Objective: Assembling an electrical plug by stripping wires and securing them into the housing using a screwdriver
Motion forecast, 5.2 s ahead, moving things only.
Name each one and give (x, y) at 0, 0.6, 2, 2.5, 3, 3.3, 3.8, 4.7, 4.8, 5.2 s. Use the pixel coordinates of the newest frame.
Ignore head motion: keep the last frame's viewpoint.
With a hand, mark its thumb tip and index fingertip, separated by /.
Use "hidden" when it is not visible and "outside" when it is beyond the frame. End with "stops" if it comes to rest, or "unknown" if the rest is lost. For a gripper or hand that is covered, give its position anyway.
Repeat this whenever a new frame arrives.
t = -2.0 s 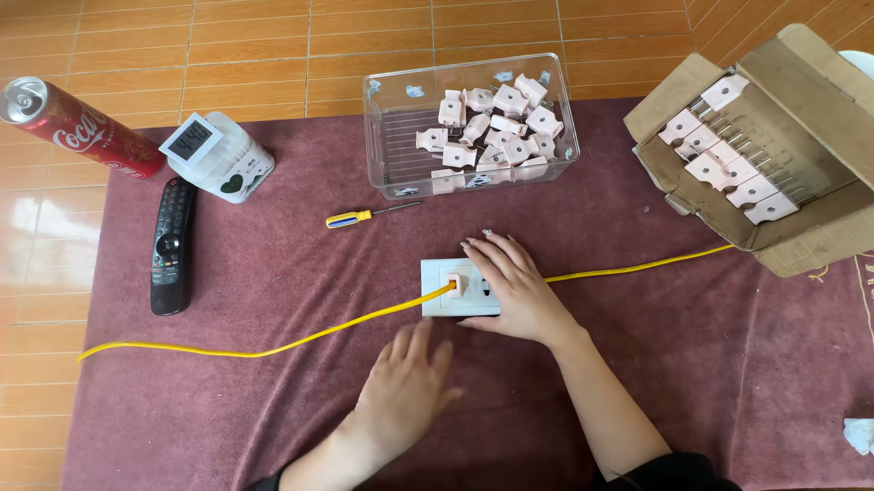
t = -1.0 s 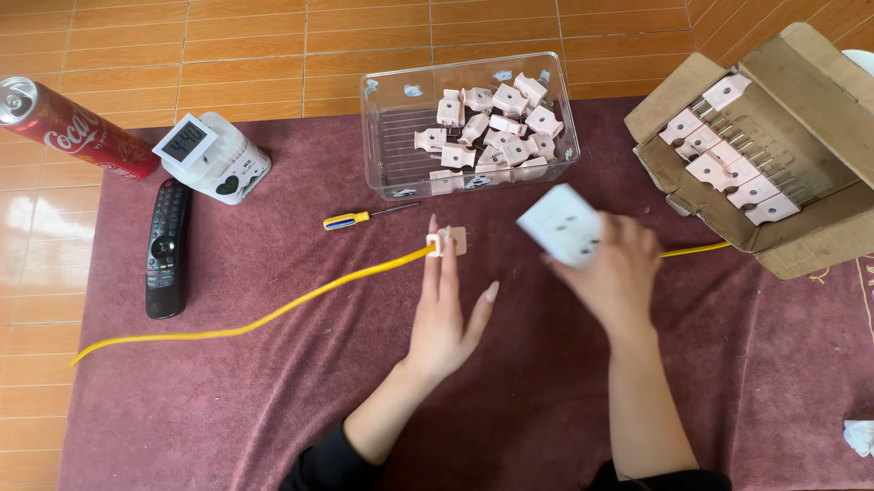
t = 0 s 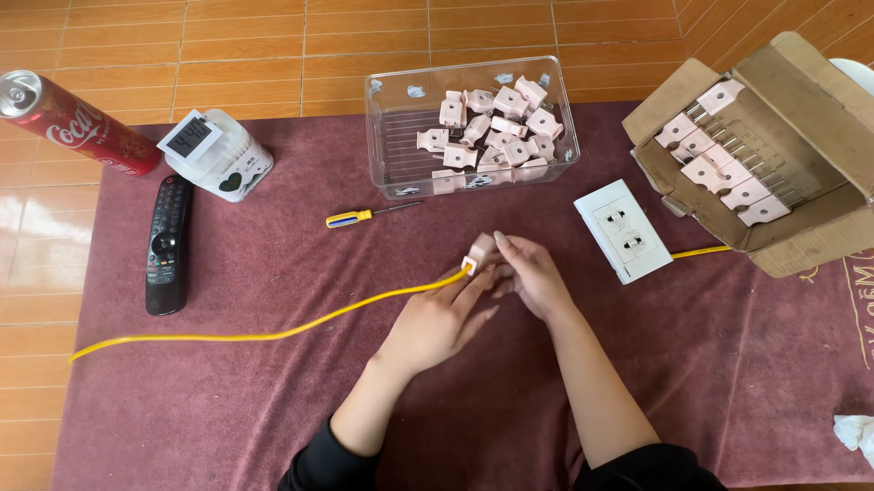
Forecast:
long yellow cable: (279, 336) (278, 320) (308, 306) (306, 308) (304, 310) (300, 308) (293, 311) stops
yellow and blue screwdriver: (366, 214) (366, 214) (435, 255) (451, 271) (448, 265) (445, 264) (439, 261) stops
pink plug body: (478, 254) (464, 239) (537, 234) (526, 242) (519, 247) (517, 246) (508, 249) stops
left hand: (490, 315)/(490, 270) (448, 279)/(444, 271) (437, 270)/(436, 253) (448, 280)/(452, 269) (447, 274)/(458, 264) (451, 271)/(448, 245) (437, 264)/(441, 247) (426, 254)/(435, 251) (443, 269)/(440, 238) (443, 269)/(441, 238)
right hand: (499, 239)/(484, 250) (488, 239)/(480, 251) (556, 224)/(531, 206) (551, 230)/(525, 213) (525, 235)/(518, 217) (515, 247)/(518, 222) (506, 244)/(507, 223) (502, 252)/(505, 227) stops

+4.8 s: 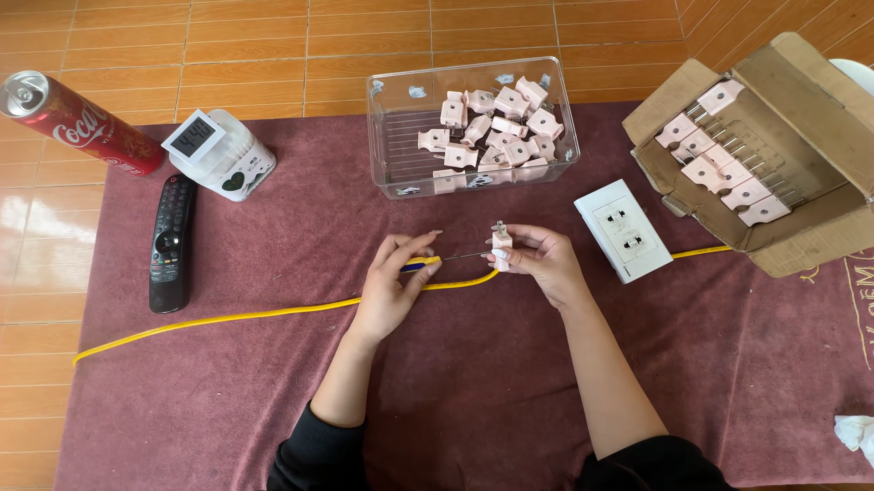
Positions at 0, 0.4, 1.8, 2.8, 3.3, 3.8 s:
yellow and blue screwdriver: (436, 261) (434, 260) (434, 263) (429, 263) (459, 297) (455, 292)
pink plug body: (501, 248) (501, 249) (503, 252) (504, 248) (538, 232) (530, 250)
left hand: (439, 269)/(436, 238) (439, 269)/(437, 238) (440, 271)/(436, 237) (439, 274)/(423, 262) (456, 300)/(456, 292) (452, 291)/(454, 285)
right hand: (499, 253)/(502, 228) (497, 253)/(498, 232) (499, 255)/(503, 235) (501, 251)/(508, 230) (520, 229)/(530, 205) (525, 225)/(517, 222)

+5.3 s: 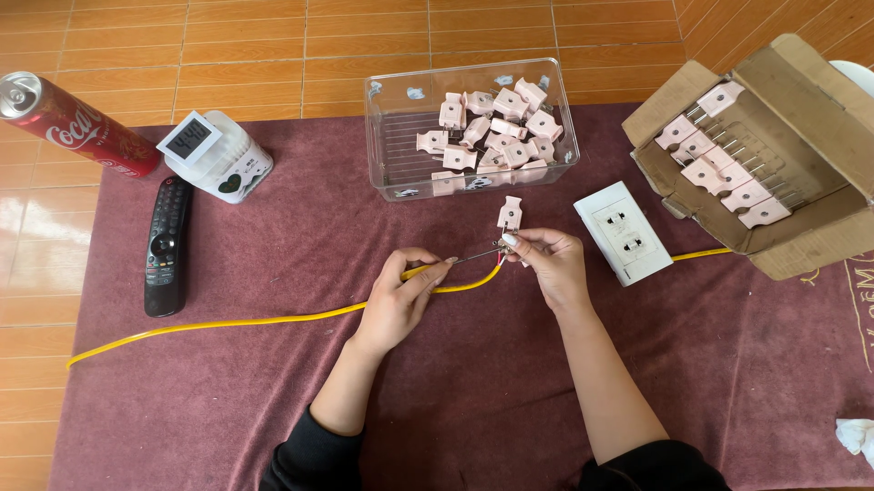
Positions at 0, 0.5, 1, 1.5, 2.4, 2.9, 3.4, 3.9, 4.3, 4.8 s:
yellow and blue screwdriver: (442, 265) (443, 267) (438, 265) (435, 274) (449, 293) (430, 272) (434, 272) stops
metal plug pin: (504, 247) (505, 247) (502, 250) (499, 252) (495, 238) (479, 263) stops
left hand: (438, 277)/(451, 265) (435, 277)/(452, 270) (443, 274)/(438, 241) (428, 263)/(438, 271) (446, 290)/(451, 286) (434, 276)/(431, 256) (441, 274)/(438, 262) (436, 274)/(446, 255) (443, 277)/(434, 241) (432, 267)/(437, 261)

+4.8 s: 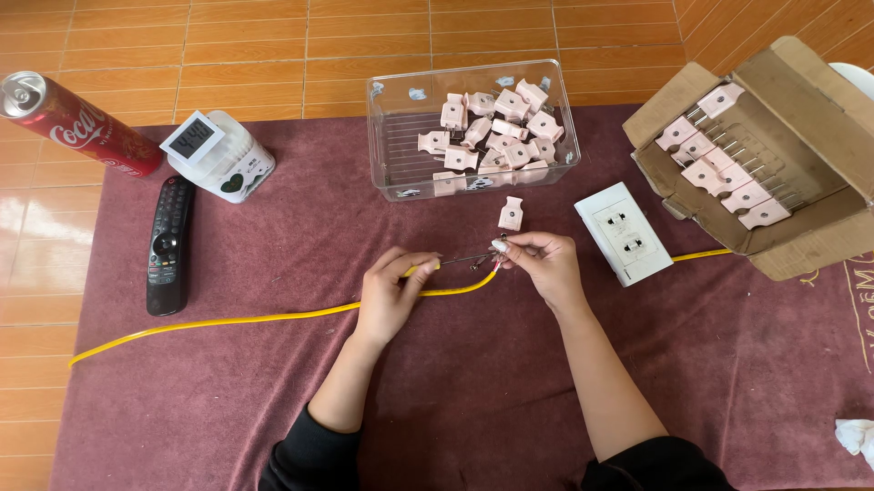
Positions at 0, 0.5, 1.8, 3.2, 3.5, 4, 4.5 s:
yellow and blue screwdriver: (434, 265) (430, 271) (451, 296) (448, 290) (421, 262) (447, 303) (444, 297)
metal plug pin: (500, 250) (499, 249) (504, 245) (499, 237) (495, 241) (465, 276) (453, 280)
left hand: (432, 266)/(437, 260) (439, 277)/(424, 274) (445, 287)/(451, 284) (438, 283)/(449, 277) (428, 264)/(425, 248) (450, 286)/(458, 287) (446, 285)/(448, 280)
right hand: (506, 246)/(504, 240) (506, 239)/(504, 235) (518, 231)/(508, 222) (512, 232)/(509, 225) (510, 235)/(509, 229) (473, 295)/(463, 264) (508, 268)/(525, 223)

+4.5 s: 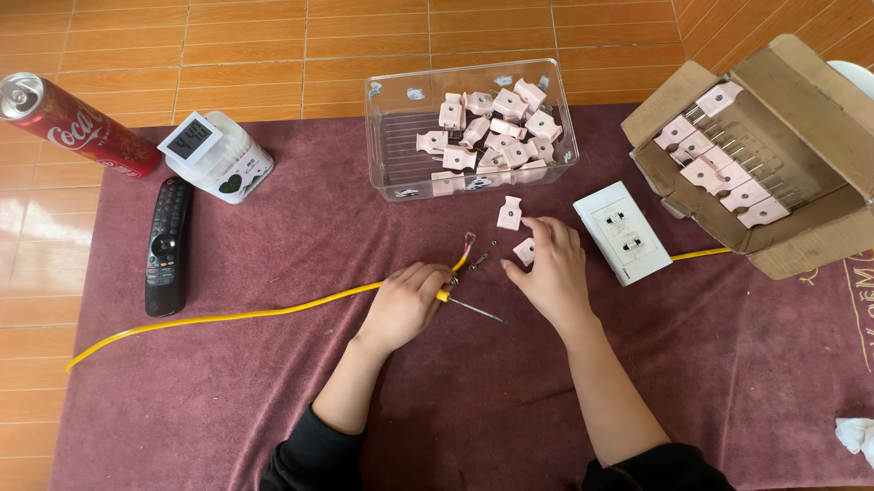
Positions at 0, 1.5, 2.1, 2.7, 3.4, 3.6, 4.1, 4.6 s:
yellow and blue screwdriver: (444, 296) (429, 271) (421, 261) (423, 261) (430, 278) (431, 281) (442, 289) (430, 274)
pink plug body: (527, 251) (473, 256) (465, 264) (467, 271) (471, 278) (472, 279) (473, 285) (467, 285)
metal plug pin: (452, 280) (449, 264) (445, 260) (446, 261) (449, 274) (454, 276) hidden hidden
left hand: (445, 284)/(447, 279) (439, 275)/(440, 275) (440, 269)/(438, 273) (437, 268)/(438, 272) (443, 281)/(443, 279) (444, 283)/(445, 281) (444, 287)/(447, 286) (445, 278)/(439, 285)
right hand: (508, 267)/(524, 223) (482, 253)/(468, 229) (478, 256)/(471, 253) (455, 281)/(463, 260) (460, 285)/(457, 271) (461, 293)/(456, 274) (462, 287)/(458, 280) (458, 279)/(458, 291)

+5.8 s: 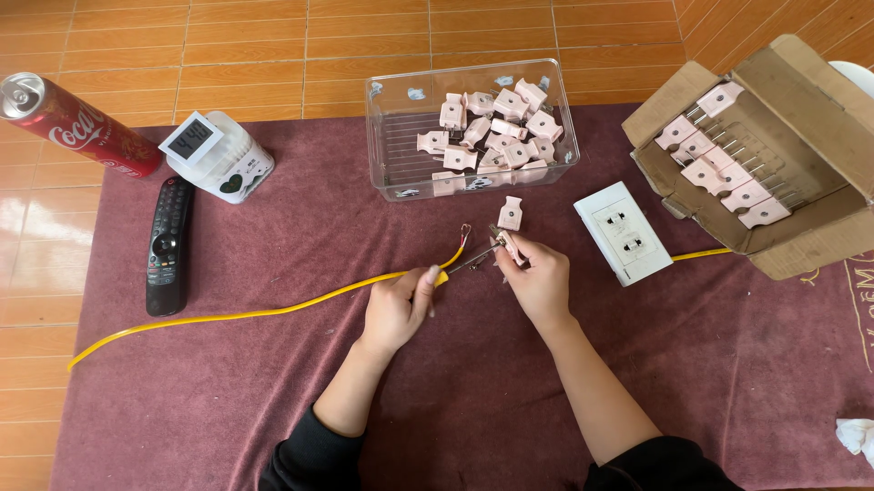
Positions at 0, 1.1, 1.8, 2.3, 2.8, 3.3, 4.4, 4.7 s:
yellow and blue screwdriver: (441, 277) (439, 266) (447, 276) (424, 254) stops
pink plug body: (511, 248) (510, 249) (511, 249) (491, 257) (480, 269) (485, 271) (472, 277) (471, 276)
metal plug pin: (479, 262) (479, 262) (479, 262) (473, 270) (467, 278) (460, 286) (449, 279) (452, 280)
metal plug pin: (497, 239) (496, 239) (496, 239) (473, 247) (461, 262) (470, 259) (460, 266) (459, 266)
left hand: (434, 275)/(440, 282) (433, 266)/(428, 238) (449, 289)/(459, 289) (422, 260)/(428, 255) (438, 268)/(445, 262) (460, 297)/(461, 272) (445, 282)/(444, 277) (447, 285)/(451, 278)
right hand: (503, 247)/(503, 229) (502, 248)/(500, 233) (501, 246)/(500, 231) (477, 257)/(475, 257) (467, 273)/(465, 274) (473, 268)/(466, 274) (469, 267)/(467, 286) (469, 268)/(465, 282)

